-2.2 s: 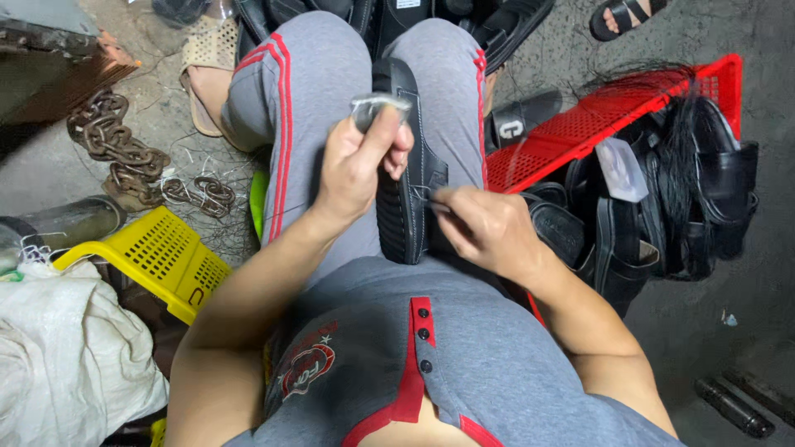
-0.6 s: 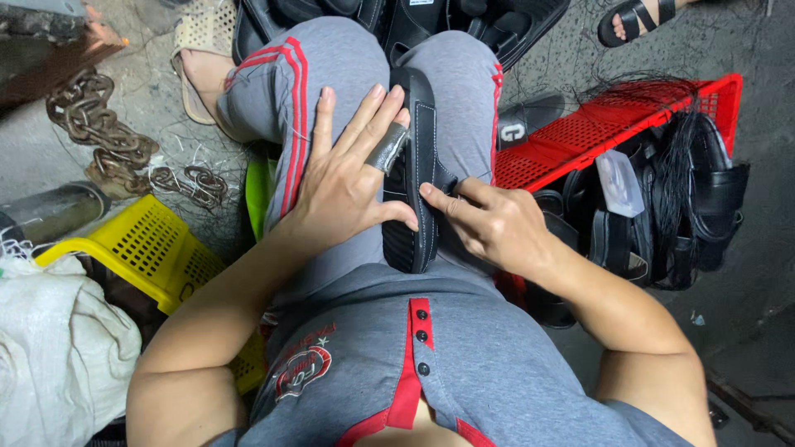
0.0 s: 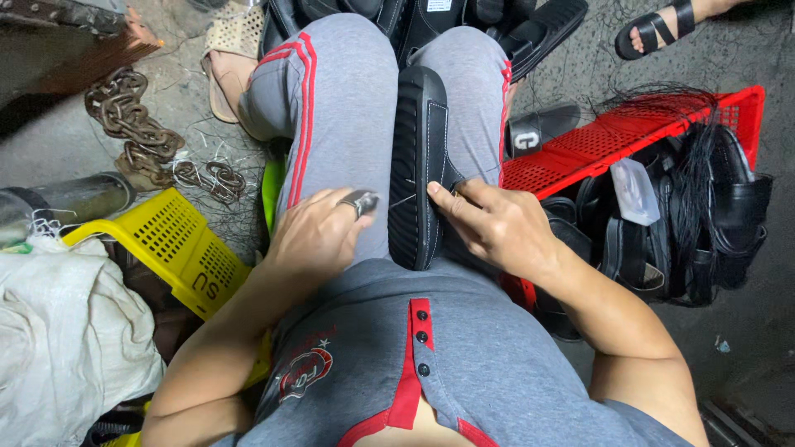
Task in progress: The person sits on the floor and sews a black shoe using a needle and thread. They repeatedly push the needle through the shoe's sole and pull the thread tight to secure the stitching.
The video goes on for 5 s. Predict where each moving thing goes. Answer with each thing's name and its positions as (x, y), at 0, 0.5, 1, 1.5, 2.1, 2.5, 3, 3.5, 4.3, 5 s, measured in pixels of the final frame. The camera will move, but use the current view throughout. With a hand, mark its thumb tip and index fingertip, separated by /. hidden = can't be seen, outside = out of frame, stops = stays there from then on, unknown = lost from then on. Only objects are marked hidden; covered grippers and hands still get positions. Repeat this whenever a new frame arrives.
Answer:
black sandal with white stitching: (420, 168) (426, 168) (432, 167) (432, 167) (432, 167) (432, 167) (431, 171) (435, 164) (434, 166) (429, 166)
wooden-handled sewing awl: (456, 192) (463, 192) (534, 209) (492, 210) (477, 224) (700, 221) (479, 226) (599, 151) (482, 196) (471, 182)
sewing thread: (397, 202) (408, 192) (469, 197) (465, 201) (452, 204) (469, 202) (451, 202) (492, 176) (414, 177) (414, 177)
left hand: (376, 221)/(354, 223) (407, 185)/(403, 187) (408, 179)/(397, 170) (457, 198)/(415, 212) (452, 231)/(415, 236) (373, 208)/(325, 222) (429, 93)/(423, 142) outside/(394, 18) (434, 219)/(432, 102) (432, 220)/(423, 118)
right hand: (451, 209)/(432, 193) (461, 204)/(438, 192) (543, 232)/(511, 192) (496, 224)/(484, 209) (471, 234)/(470, 220) (707, 235)/(691, 212) (459, 234)/(459, 233) (575, 150)/(570, 139) (480, 204)/(455, 178) (455, 200)/(443, 172)

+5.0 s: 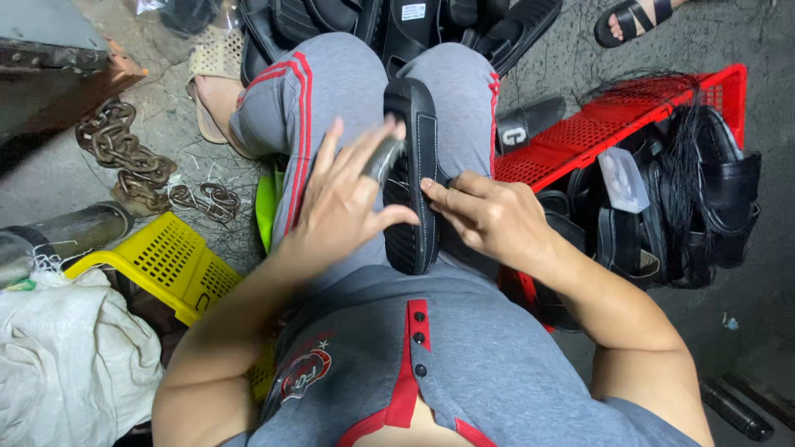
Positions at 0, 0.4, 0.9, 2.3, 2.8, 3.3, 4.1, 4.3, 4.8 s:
wooden-handled sewing awl: (452, 189) (447, 189) (473, 187) (689, 221) (465, 223) (466, 181) (611, 155) (495, 193) (445, 196)
sewing thread: (397, 186) (399, 201) (401, 190) (452, 195) (445, 196) (434, 165) (435, 225) (377, 199) (377, 199)
left hand: (419, 228)/(399, 131) (399, 214)/(405, 211) (387, 189)/(389, 169) (355, 212)/(316, 226) (391, 74)/(388, 121) (461, 30)/(456, 65) (266, 85)/(291, 83) (290, 138)/(255, 134) (395, 231)/(388, 119)
right hand: (438, 207)/(424, 182) (443, 195)/(420, 188) (470, 199)/(431, 184) (717, 218)/(689, 217) (455, 230)/(453, 227) (437, 191)/(451, 161) (591, 147)/(610, 109) (491, 214)/(491, 170) (434, 215)/(411, 186)

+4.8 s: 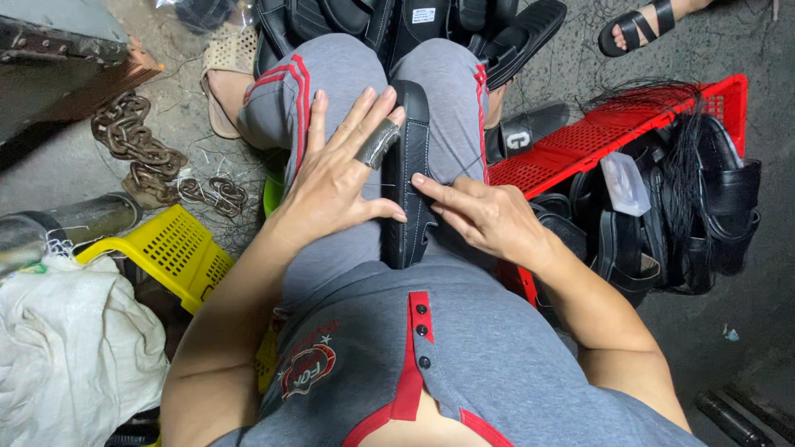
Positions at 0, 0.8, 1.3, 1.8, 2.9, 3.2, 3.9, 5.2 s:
wooden-handled sewing awl: (452, 190) (454, 185) (441, 181) (449, 178) (452, 207) (449, 207) (498, 208) (464, 181)
sewing thread: (391, 185) (391, 185) (387, 189) (395, 171) (429, 190) (421, 190) (426, 191) (401, 170)
left hand: (403, 224)/(400, 113) (418, 221)/(414, 112) (374, 210)/(359, 215) (389, 170)/(389, 179) (421, 202)/(388, 218) (418, 204)/(384, 220) (389, 191)/(394, 174) (408, 207)/(410, 91)
right hand: (441, 209)/(420, 179) (452, 201)/(425, 179) (433, 197)/(416, 183) (444, 189)/(421, 178) (451, 221)/(447, 206) (449, 219)/(445, 206) (459, 212)/(469, 175) (451, 195)/(433, 168)

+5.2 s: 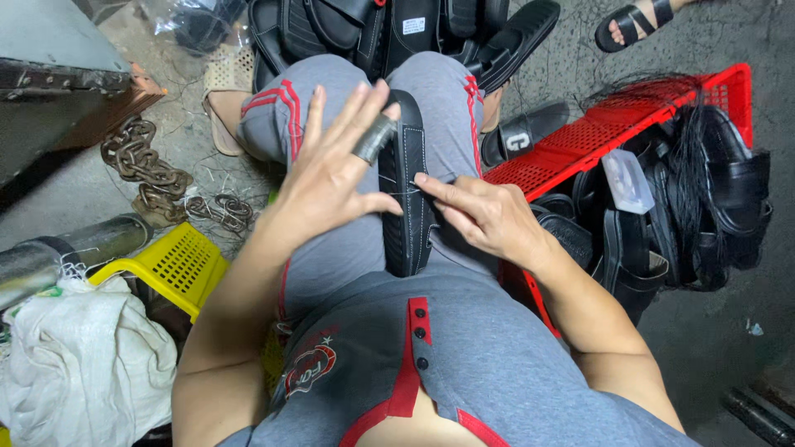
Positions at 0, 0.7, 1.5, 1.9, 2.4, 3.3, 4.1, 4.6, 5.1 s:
wooden-handled sewing awl: (453, 190) (467, 189) (438, 184) (438, 183) (463, 182) (473, 206) (641, 193) (450, 217) (465, 175)
sewing thread: (395, 184) (395, 184) (390, 197) (393, 184) (396, 189) (435, 193) (420, 192) (421, 198) (409, 160)
left hand: (400, 218)/(393, 106) (411, 215)/(400, 102) (370, 213)/(342, 224) (385, 203)/(390, 205) (381, 184)/(382, 176) (427, 204)/(405, 214) (363, 220)/(328, 231) (370, 87)/(378, 126) outside/(358, 45)
right hand: (442, 204)/(422, 179) (461, 215)/(421, 174) (435, 200)/(414, 183) (436, 195)/(416, 186) (452, 200)/(421, 182) (463, 213)/(459, 195) (648, 198)/(642, 176) (438, 213)/(435, 210) (446, 194)/(433, 156)

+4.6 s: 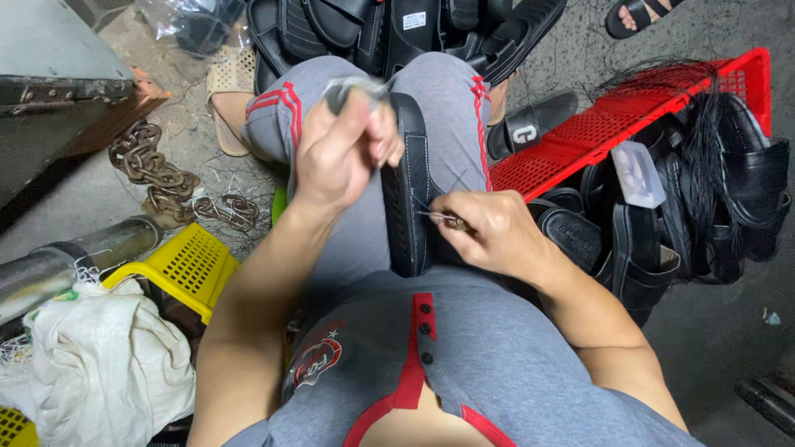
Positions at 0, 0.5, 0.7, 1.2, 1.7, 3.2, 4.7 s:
wooden-handled sewing awl: (452, 221) (467, 178) (463, 191) (462, 185) (440, 173) (476, 208) (456, 199)
sewing thread: (422, 202) (409, 166) (390, 169) (390, 169) (390, 169) (435, 194) (432, 184)
left hand: (366, 96)/(376, 134) outside/(355, 50) (306, 105)/(268, 101) (414, 212)/(392, 102) (413, 212)/(385, 106) (421, 203)/(387, 219) (394, 40)/(401, 75)
right hand: (440, 217)/(437, 214) (448, 198)/(434, 159) (456, 204)/(430, 176) (455, 205)/(426, 171) (426, 190)/(411, 167) (471, 218)/(454, 196) (440, 207)/(441, 198)

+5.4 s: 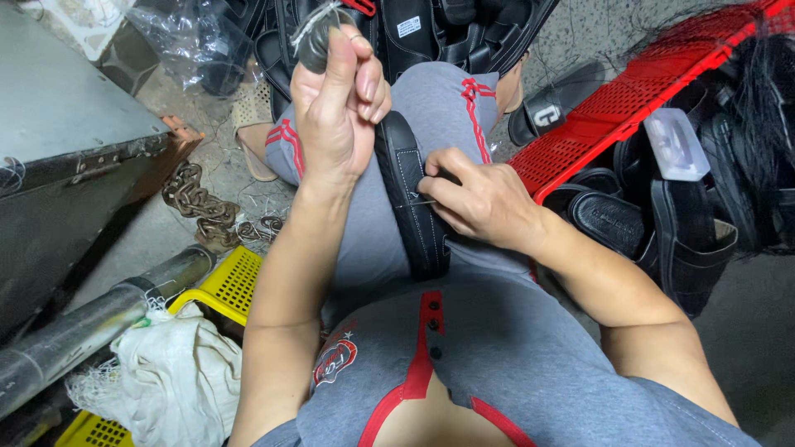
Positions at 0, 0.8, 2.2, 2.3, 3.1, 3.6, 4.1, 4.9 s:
wooden-handled sewing awl: (445, 184) (452, 178) (429, 174) (430, 179) (437, 178) (460, 207) (452, 192) (435, 191)
sewing thread: (414, 196) (389, 141) (383, 180) (383, 180) (387, 184) (421, 200) (420, 197) (410, 195)
left hand: (339, 38)/(365, 53) outside (415, 211)/(375, 111) (400, 205)/(364, 189) (379, 194)/(378, 189) (370, 164)/(346, 190) (406, 213)/(379, 232) (332, 187)/(358, 202)
right hand: (431, 191)/(426, 180) (421, 189)/(430, 189) (430, 189)/(403, 171) (422, 198)/(401, 183) (438, 187)/(405, 181) (466, 215)/(448, 207) (453, 204)/(439, 191) (426, 197)/(418, 182)

